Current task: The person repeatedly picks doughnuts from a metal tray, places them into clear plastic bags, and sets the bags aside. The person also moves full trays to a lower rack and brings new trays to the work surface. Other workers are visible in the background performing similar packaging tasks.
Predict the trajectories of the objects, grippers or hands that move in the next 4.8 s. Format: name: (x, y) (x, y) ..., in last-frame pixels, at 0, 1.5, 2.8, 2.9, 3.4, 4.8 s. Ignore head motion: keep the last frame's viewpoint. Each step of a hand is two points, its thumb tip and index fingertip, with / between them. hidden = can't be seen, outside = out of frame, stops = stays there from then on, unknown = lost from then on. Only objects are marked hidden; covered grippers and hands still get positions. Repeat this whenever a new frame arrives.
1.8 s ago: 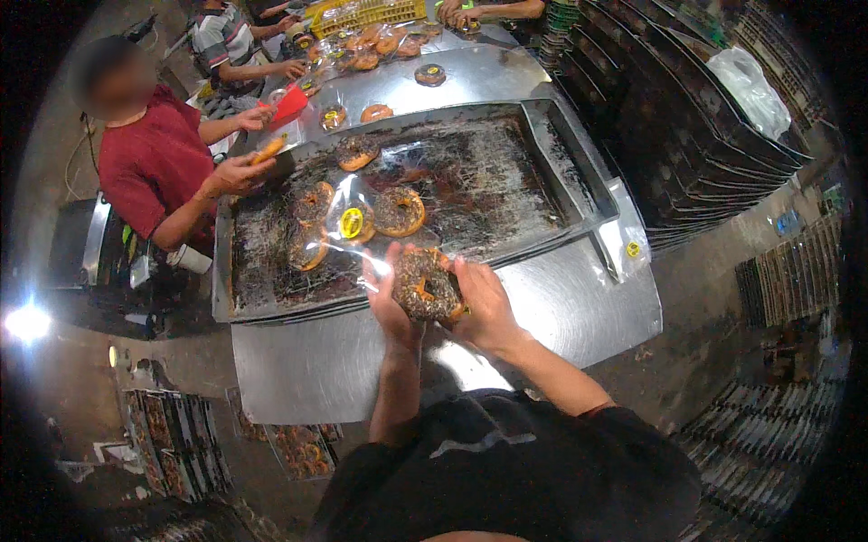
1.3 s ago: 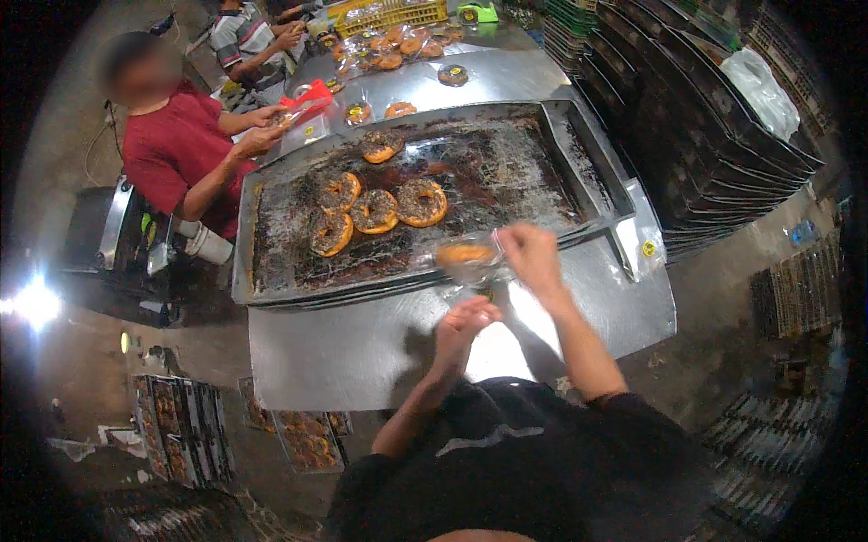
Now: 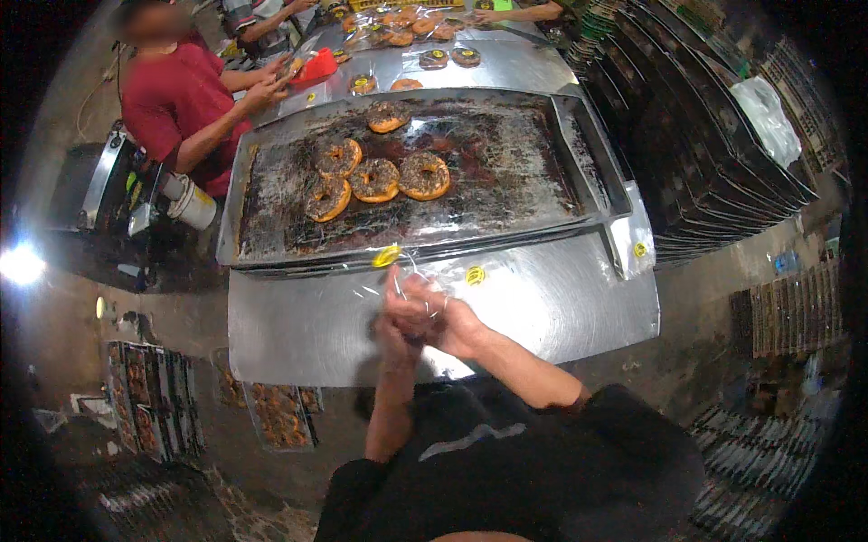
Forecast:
chocolate sprinkle doughnut: (423, 176) (505, 93) hidden hidden hidden hidden
clear plastic bag with yellow sticker: (395, 276) (492, 94) hidden hidden hidden hidden
chocolate sprinkle doughnut: (374, 180) (374, 180) (372, 183) (374, 184) (426, 258) hidden
clear plastic bag with yellow sticker: hidden hidden (311, 290) (287, 290) (386, 245) hidden
left hand: (388, 294)/(399, 277) (492, 332)/(486, 319) (306, 289)/(299, 279) (281, 292)/(272, 287) (382, 264)/(393, 229) (504, 311)/(503, 302)
right hand: (434, 278)/(413, 273) (467, 165)/(487, 122) (370, 211)/(388, 166) (375, 204)/(394, 160) (427, 289)/(456, 220) (496, 279)/(479, 278)

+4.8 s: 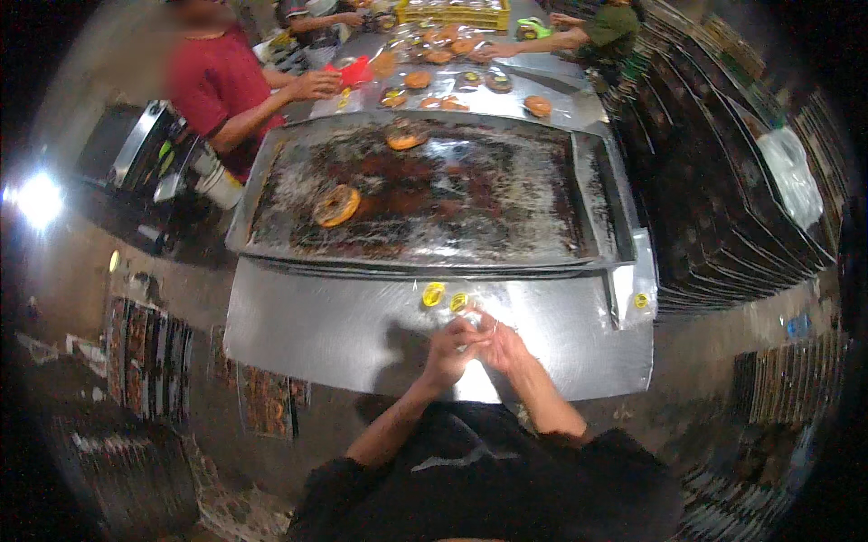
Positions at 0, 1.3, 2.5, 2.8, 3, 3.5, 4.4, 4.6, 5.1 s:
chocolate sprinkle doughnut: (336, 205) (317, 264) (425, 87) hidden hidden hidden hidden hidden hidden
clear plastic bag with yellow sticker: (446, 309) (234, 328) (419, 94) hidden hidden hidden hidden hidden hidden
metal tray of doughnuts: (266, 400) (266, 400) (266, 400) (266, 400) (266, 400) (266, 400) (261, 382) (245, 379) (224, 394)
left hand: (482, 342)/(483, 333) (235, 336)/(237, 322) (398, 397)/(402, 373) (275, 472)/(278, 457) (257, 517)/(260, 505) (284, 497)/(289, 497) (290, 445)/(304, 447) (277, 449)/(286, 444) (265, 479)/(272, 472)
right hand: (483, 309)/(467, 305) (325, 279)/(325, 220) (406, 162)/(422, 126) (319, 424)/(316, 403) (359, 428)/(362, 416) (324, 410)/(331, 408) (295, 370)/(297, 371) (277, 376)/(281, 376) (265, 410)/(270, 408)

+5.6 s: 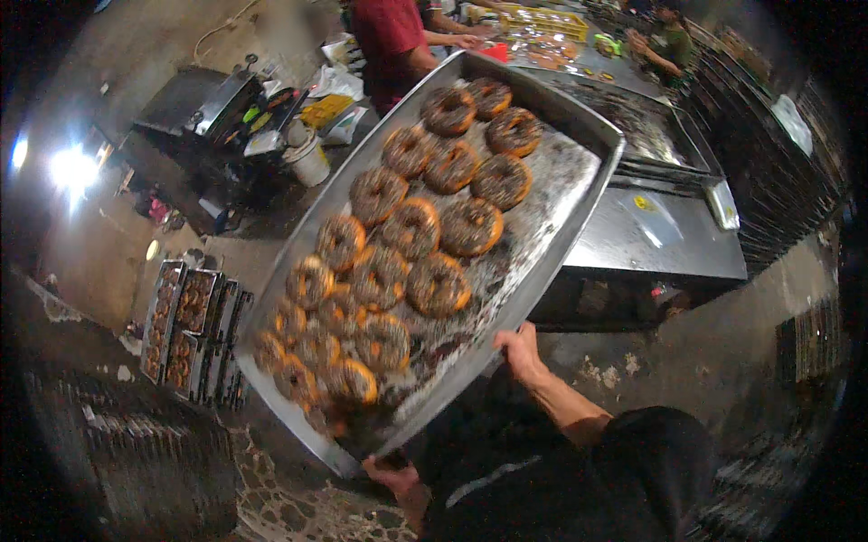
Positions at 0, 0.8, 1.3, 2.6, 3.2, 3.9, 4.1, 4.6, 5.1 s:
metal tray of doughnuts: (423, 257) (452, 271) (475, 258) (486, 248) stops
chocolate sprinkle doughnut: (471, 226) (471, 226) (471, 226) (471, 226) (471, 226) (471, 226) (471, 226) (555, 291) (537, 313)
clear plastic bag with yellow sticker: hidden hidden hidden (509, 393) (505, 403) (461, 338) (417, 357) (372, 369) (341, 329)
left hand: (368, 456)/(369, 443) (305, 279)/(261, 283) (325, 301)/(313, 280) (495, 423)/(498, 423) (504, 446)/(501, 444) (441, 374)/(458, 342) (420, 356)/(418, 337) (367, 373)/(363, 352) (326, 347)/(336, 318)
right hand: (493, 338)/(491, 332) (463, 343)/(458, 353) (491, 327)/(481, 341) (526, 404)/(559, 393) (510, 443)/(518, 431) (537, 379)/(498, 343) (517, 345)/(522, 309) (580, 314)/(588, 263) (538, 363)/(571, 310)

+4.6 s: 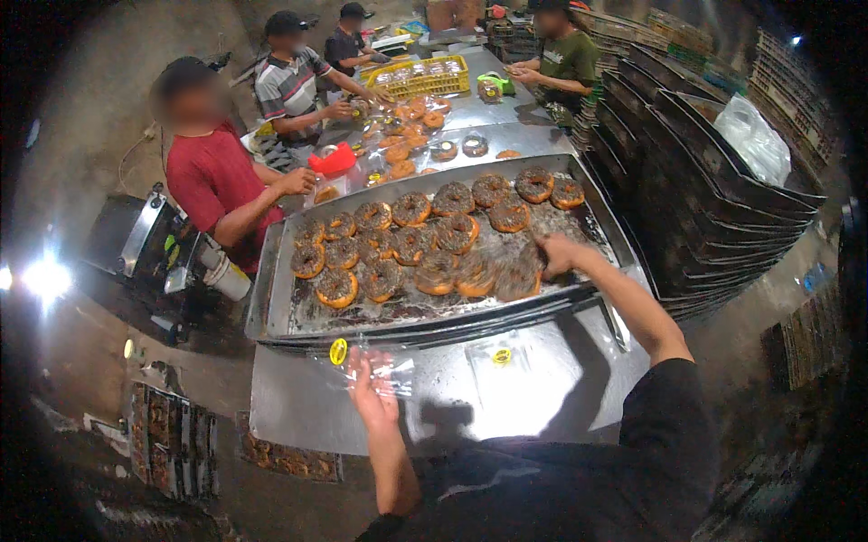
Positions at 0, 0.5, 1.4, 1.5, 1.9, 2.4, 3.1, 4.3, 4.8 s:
chocolate sprinkle doughnut: (518, 271) (504, 279) (442, 357) (475, 356) (474, 117) hidden hidden hidden hidden
clear plastic bag with yellow sticker: (366, 366) (330, 339) (452, 360) (485, 346) (471, 117) hidden hidden hidden hidden
chocolate sprinkle doughnut: (437, 274) (437, 274) (437, 274) (437, 274) (437, 274) (437, 274) (437, 274) (411, 326) (478, 318)
clear plastic bag with yellow sticker: hidden hidden hidden hidden (496, 366) (488, 376) (495, 313) (360, 316) (464, 315)
left hand: (362, 361)/(354, 347) (319, 345)/(325, 321) (479, 384)/(489, 362) (505, 404)/(512, 389) (499, 405)/(499, 393) (500, 412)/(499, 404) (469, 387)/(446, 351) (345, 338)/(338, 310) (493, 404)/(496, 391)
right hand: (545, 278)/(538, 234) (516, 311)/(527, 251) (480, 354)/(489, 350) (487, 310)/(500, 312) (503, 418)/(502, 412) (495, 431)/(496, 421) (520, 343)/(483, 323) (393, 373)/(400, 314) (466, 272)/(472, 270)

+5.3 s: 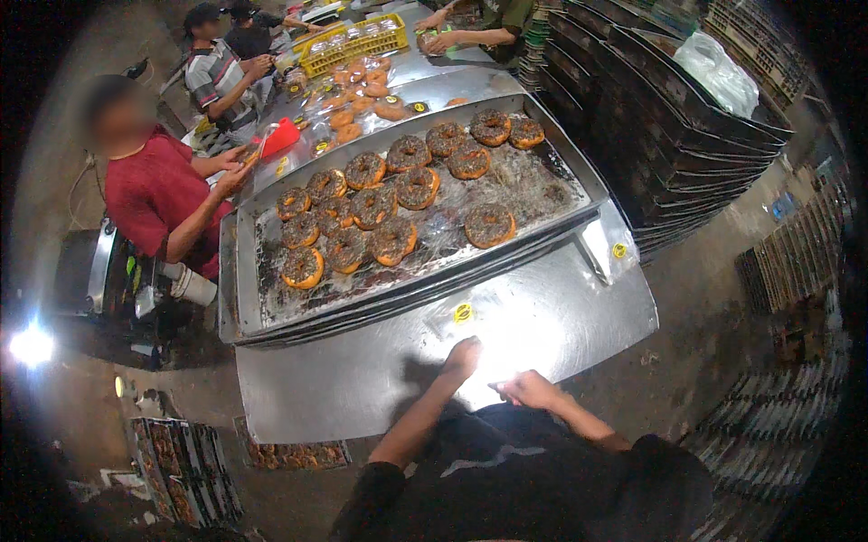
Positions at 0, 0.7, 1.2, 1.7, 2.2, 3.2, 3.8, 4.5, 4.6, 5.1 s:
chocolate sprinkle doughnut: (490, 225) (490, 225) (490, 225) (495, 219) (420, 307) hidden hidden hidden hidden hidden
clear plastic bag with yellow sticker: (465, 325) (478, 335) (463, 269) (348, 308) (383, 277) hidden hidden hidden hidden hidden
chocolate sprinkle doughnut: (490, 127) (490, 127) (490, 127) (490, 127) (490, 127) (490, 127) (490, 127) (495, 132) (490, 136) (510, 181)
clear plastic bag with yellow sticker: hidden hidden hidden hidden hidden (465, 330) (464, 257) (416, 354) (414, 354) (396, 333)
left hand: (482, 352)/(481, 344) (502, 365)/(500, 366) (469, 313)/(454, 286) (348, 313)/(337, 303) (380, 300)/(377, 270) (472, 357)/(475, 358) (469, 322)/(463, 298) (415, 363)/(418, 357) (414, 364)/(417, 357) (391, 339)/(391, 330)
right hand: (501, 385)/(497, 391) (509, 375)/(508, 367) (520, 284)/(480, 270) (485, 230)/(512, 193) (446, 340)/(434, 269) (468, 373)/(475, 367) (518, 285)/(479, 271) (506, 152)/(495, 106) (498, 156)/(488, 112) (509, 196)/(508, 146)

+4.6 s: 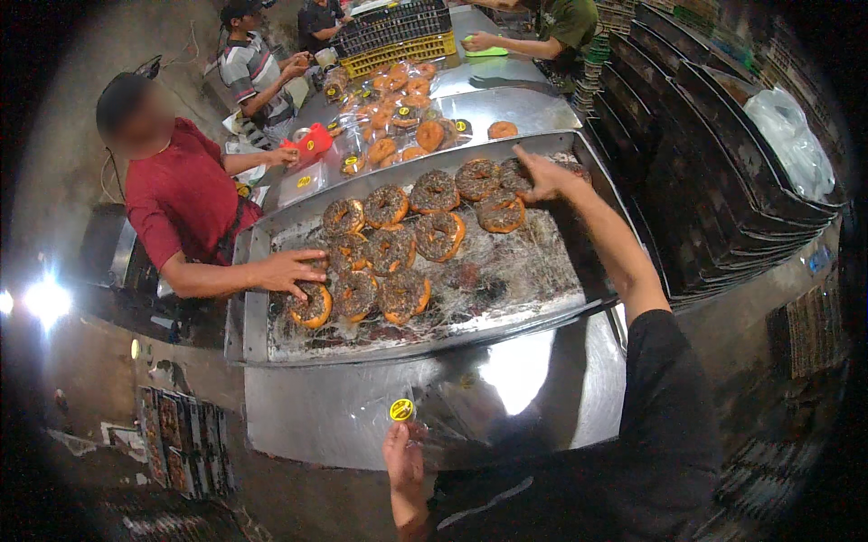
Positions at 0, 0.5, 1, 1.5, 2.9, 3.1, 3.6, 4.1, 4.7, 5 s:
chocolate sprinkle doughnut: (517, 176) (533, 234) (403, 363) (398, 369) hidden hidden hidden hidden hidden hidden
clear plastic bag with yellow sticker: (404, 416) (386, 397) (333, 351) (377, 350) hidden hidden hidden hidden hidden hidden
chocolate sprinkle doughnut: (500, 211) (500, 211) (500, 211) (500, 211) (500, 211) (500, 211) (480, 241) (388, 395) (417, 171) hidden
clear plastic bag with yellow sticker: hidden hidden hidden hidden (454, 378) (410, 332) (317, 385) (360, 359) (410, 170) hidden
left hand: (402, 427)/(407, 419) (380, 404)/(383, 392) (329, 369)/(320, 344) (378, 386)/(389, 340) (490, 412)/(486, 395) (402, 388)/(399, 357) (307, 395)/(306, 375) (354, 380)/(361, 347) (499, 414)/(492, 398) (477, 409)/(480, 407)
right hand: (524, 199)/(517, 145) (531, 249)/(535, 192) (445, 380)/(423, 326) (408, 398)/(450, 344) (488, 374)/(480, 348) (462, 370)/(423, 348) (483, 265)/(486, 204) (404, 404)/(403, 345) (380, 268)/(392, 227) (474, 432)/(473, 428)

